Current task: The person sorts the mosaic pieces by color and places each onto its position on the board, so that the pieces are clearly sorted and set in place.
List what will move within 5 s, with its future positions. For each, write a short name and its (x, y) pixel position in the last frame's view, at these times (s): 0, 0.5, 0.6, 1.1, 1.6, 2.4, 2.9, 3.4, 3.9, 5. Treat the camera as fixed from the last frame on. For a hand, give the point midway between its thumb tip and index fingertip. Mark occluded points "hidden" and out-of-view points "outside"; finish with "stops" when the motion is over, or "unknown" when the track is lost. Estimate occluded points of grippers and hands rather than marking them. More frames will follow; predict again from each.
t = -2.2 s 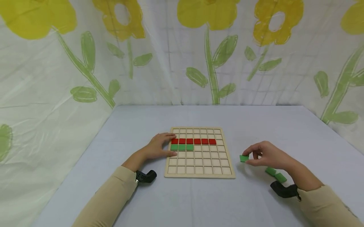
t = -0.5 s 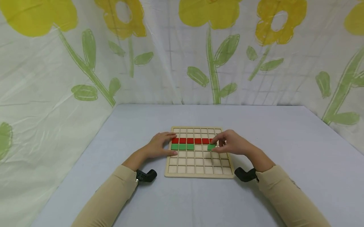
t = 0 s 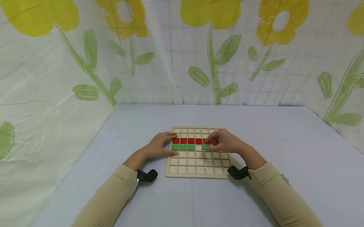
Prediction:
right hand: (203, 148) (199, 145) (197, 145) (197, 146) (196, 147) (196, 148) (195, 148) (196, 149) (205, 155) (230, 161)

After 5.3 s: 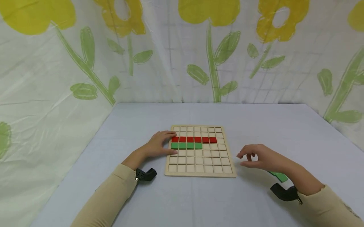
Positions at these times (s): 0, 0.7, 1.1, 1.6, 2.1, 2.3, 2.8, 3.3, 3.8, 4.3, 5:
green square tile: (272, 172) (272, 172) (272, 172) (272, 172) (272, 170) (271, 169) (271, 169) (269, 166) (268, 165) (263, 163) (247, 157)
right hand: (238, 162) (259, 168) (267, 169) (271, 171) (271, 172) (271, 172) (271, 171) (269, 168) (268, 166) (263, 166) (247, 160)

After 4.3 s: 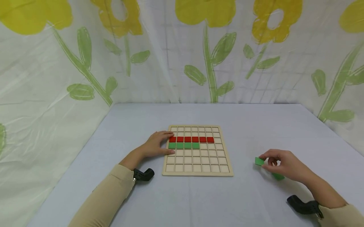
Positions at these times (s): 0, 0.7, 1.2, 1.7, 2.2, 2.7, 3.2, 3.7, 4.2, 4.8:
green square tile: (259, 161) (244, 156) (237, 152) (228, 149) (220, 145) (210, 141) (207, 139) (202, 142) (203, 144) (203, 145)
right hand: (259, 164) (244, 159) (237, 155) (227, 150) (219, 145) (210, 143) (207, 140) (201, 143) (202, 145) (201, 146)

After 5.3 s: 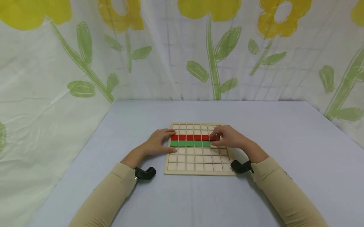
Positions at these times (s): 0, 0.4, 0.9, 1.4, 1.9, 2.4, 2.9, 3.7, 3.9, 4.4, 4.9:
green square tile: (283, 175) (283, 175) (283, 175) (283, 175) (283, 175) (283, 175) (283, 175) (282, 175) (282, 175) (279, 174) (272, 168)
right hand: (208, 142) (218, 143) (229, 149) (245, 154) (258, 160) (270, 169) (279, 174) (281, 176) (280, 176) (278, 175) (271, 170)

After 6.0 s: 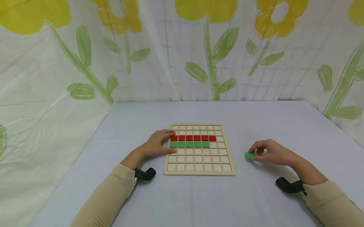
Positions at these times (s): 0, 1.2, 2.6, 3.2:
green square tile: (249, 156) (226, 145) (213, 143) (213, 144)
right hand: (249, 157) (225, 146) (212, 144) (211, 144)

